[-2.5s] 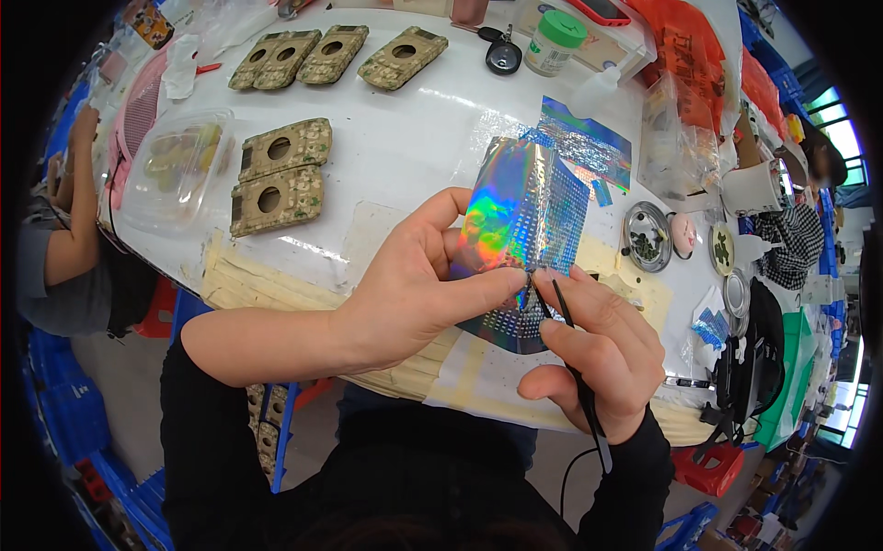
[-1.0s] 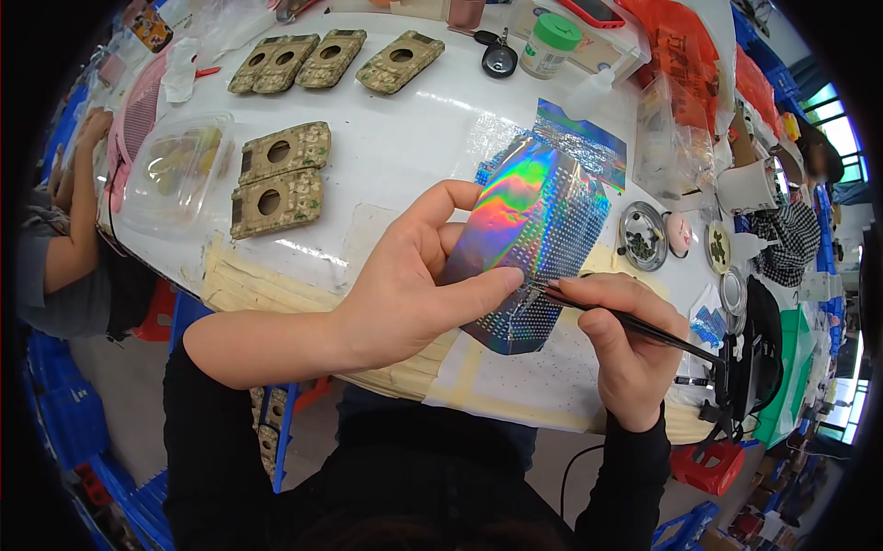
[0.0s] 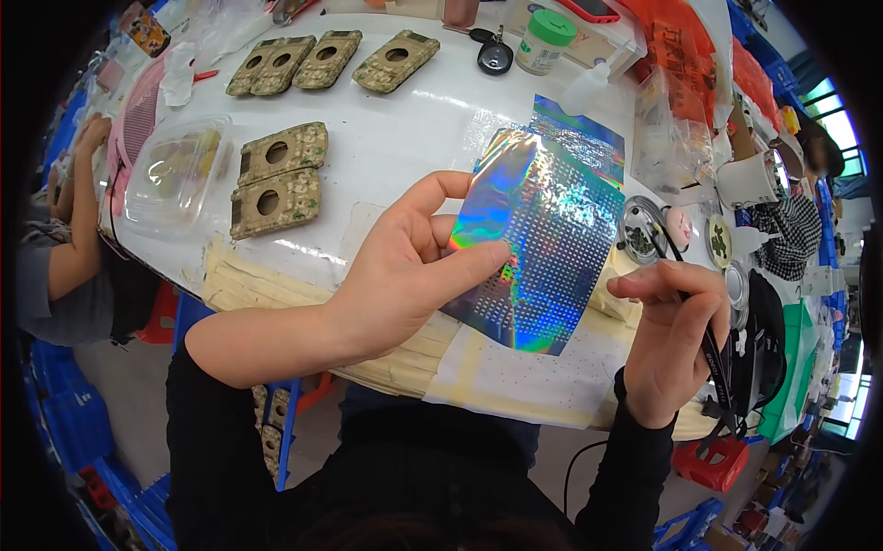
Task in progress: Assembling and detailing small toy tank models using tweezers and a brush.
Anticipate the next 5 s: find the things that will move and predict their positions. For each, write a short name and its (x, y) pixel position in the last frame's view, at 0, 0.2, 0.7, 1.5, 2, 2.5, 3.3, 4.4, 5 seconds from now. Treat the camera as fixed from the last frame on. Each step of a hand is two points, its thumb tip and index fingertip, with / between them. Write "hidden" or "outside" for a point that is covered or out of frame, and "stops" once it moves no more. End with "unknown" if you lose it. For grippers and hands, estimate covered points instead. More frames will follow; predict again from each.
holographic sticker sheet: (535, 241) (533, 237) (519, 220) (520, 207) (524, 207) (523, 205) (520, 200) (511, 210) (508, 213)
black tweezers: (704, 331) (705, 332) (612, 360) (574, 364) (575, 364) (574, 365) (574, 364) (579, 367) (582, 370)
left hand: (499, 251)/(498, 194) (498, 246)/(496, 191) (511, 267)/(495, 177) (506, 253)/(518, 217) (510, 268)/(514, 197) (505, 272)/(509, 198) unknown
right hand: (710, 306)/(654, 267) (722, 306)/(652, 268) (554, 394)/(566, 304) (515, 430)/(541, 315) (517, 427)/(542, 312) (514, 428)/(541, 315) (513, 426)/(539, 314) (512, 421)/(543, 316) (512, 418)/(542, 317)

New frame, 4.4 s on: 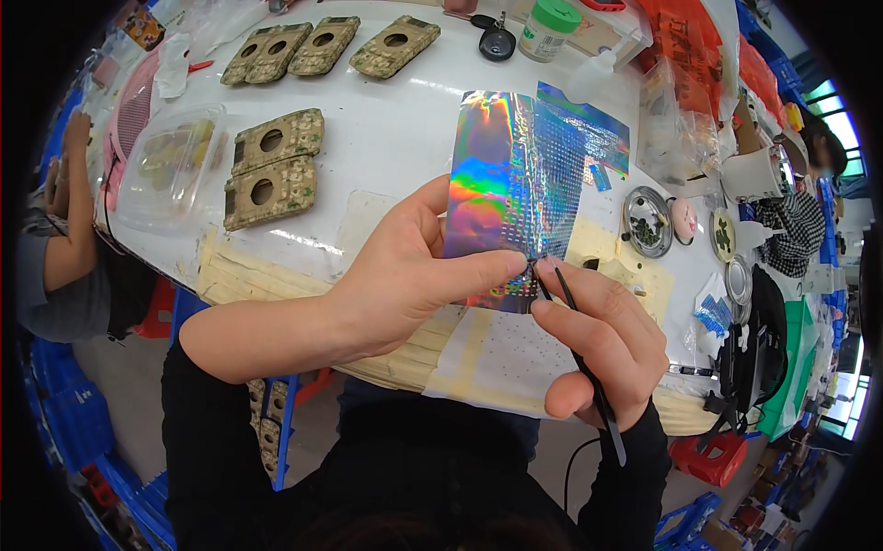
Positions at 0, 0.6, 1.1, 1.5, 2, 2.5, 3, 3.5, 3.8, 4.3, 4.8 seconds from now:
holographic sticker sheet: (513, 198) (511, 202) (508, 205) (541, 208) (504, 139) (486, 78) (481, 89) stops
black tweezers: (585, 364) (588, 367) (592, 372) (624, 368) (632, 355) (706, 459) (814, 400) (830, 273) (835, 246) (740, 399) (611, 432)
camouflage toy tank hull: (270, 193) (270, 193) (270, 193) (270, 193) (270, 193) (270, 193) (270, 193) (270, 193) (270, 193) (271, 189) (395, 313)
right hand: (515, 419)/(548, 310) (516, 416)/(547, 311) (526, 423)/(547, 316) (604, 457)/(578, 320) (641, 457)/(608, 309) (686, 539)/(712, 407) (820, 417)/(826, 398) (832, 302)/(835, 268) (845, 275)/(831, 235) (772, 410)/(736, 367) (557, 468)/(596, 404)

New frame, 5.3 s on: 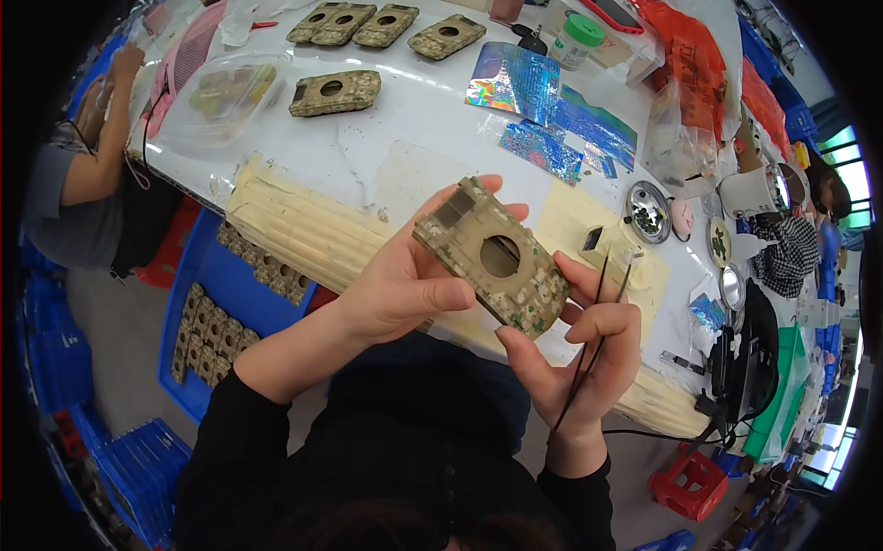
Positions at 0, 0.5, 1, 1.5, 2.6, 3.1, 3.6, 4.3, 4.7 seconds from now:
black tweezers: (590, 344) (667, 306) (659, 303) (683, 320) (673, 311) (692, 319) (675, 305) (606, 303) (602, 304)
camouflage toy tank hull: (494, 256) (583, 170) (569, 209) (580, 239) (577, 240) (566, 217) (548, 169) stops
thin needle applicator: hidden (645, 253) (637, 250) (634, 254) (614, 258) (664, 265) (643, 263) stops
left hand: (474, 286)/(492, 178) (563, 129)/(595, 150) (552, 163)/(581, 184) (575, 193)/(589, 190) (569, 200)/(587, 194) (553, 173)/(578, 185) (520, 126)/(560, 146) stops
right hand: (501, 336)/(573, 319) (650, 265)/(663, 256) (640, 262)/(655, 258) (645, 286)/(659, 278) (642, 273)/(646, 268) (677, 267)/(682, 270) (659, 275)/(675, 257) (563, 293)/(559, 285) (557, 292)/(553, 287)

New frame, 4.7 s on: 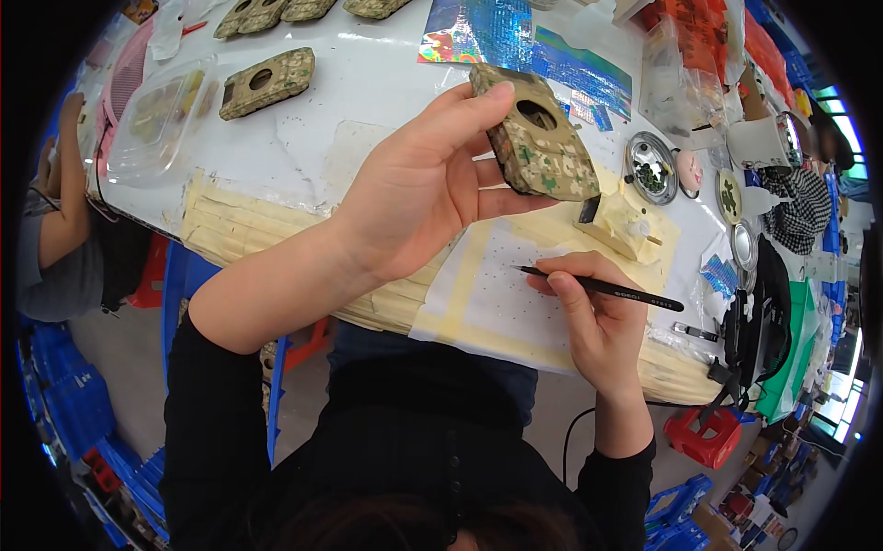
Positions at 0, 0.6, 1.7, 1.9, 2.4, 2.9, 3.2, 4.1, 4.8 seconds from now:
black tweezers: (604, 287) (602, 286) (604, 284) (614, 287) (608, 279) (603, 276) (602, 277) (722, 302) (671, 263)
camouflage toy tank hull: (534, 131) (534, 128) (535, 126) (535, 125) (534, 127) (535, 131) (535, 136) (533, 150) (539, 170)
right hand: (550, 276)/(546, 269) (548, 274)/(544, 270) (555, 274)/(547, 270) (571, 273)/(561, 268) (556, 272)/(550, 264) (550, 270)/(545, 266) (550, 268)/(545, 266) (710, 289)/(674, 264) (628, 241)/(612, 219)

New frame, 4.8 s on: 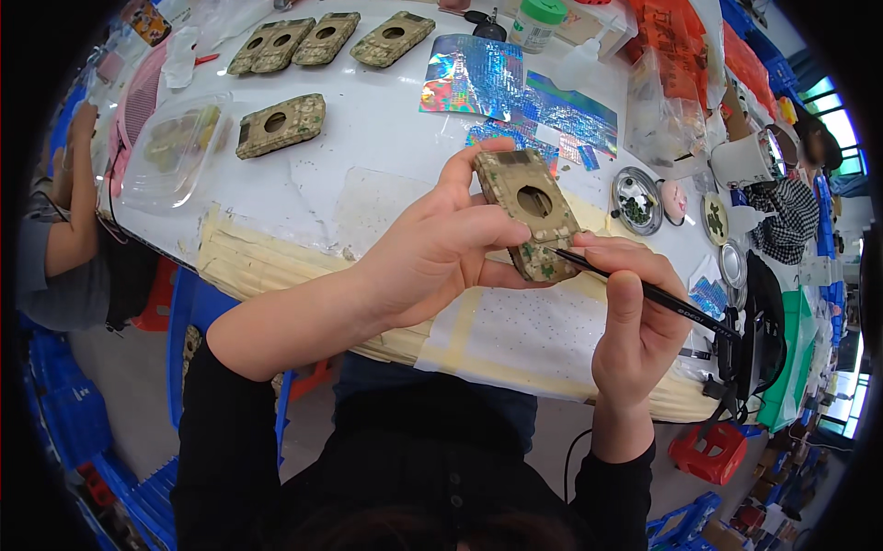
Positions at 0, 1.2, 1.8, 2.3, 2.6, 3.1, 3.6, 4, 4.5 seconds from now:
black tweezers: (648, 291) (644, 299) (639, 308) (643, 305) (641, 305) (639, 305) (645, 310) (637, 320) (634, 320)
right hand: (609, 274)/(594, 255) (594, 278)/(588, 259) (582, 286)/(582, 265) (589, 288)/(589, 262) (588, 287)/(589, 261) (586, 288)/(585, 262) (601, 299)/(592, 270) (574, 299)/(580, 274) (568, 301)/(578, 274)

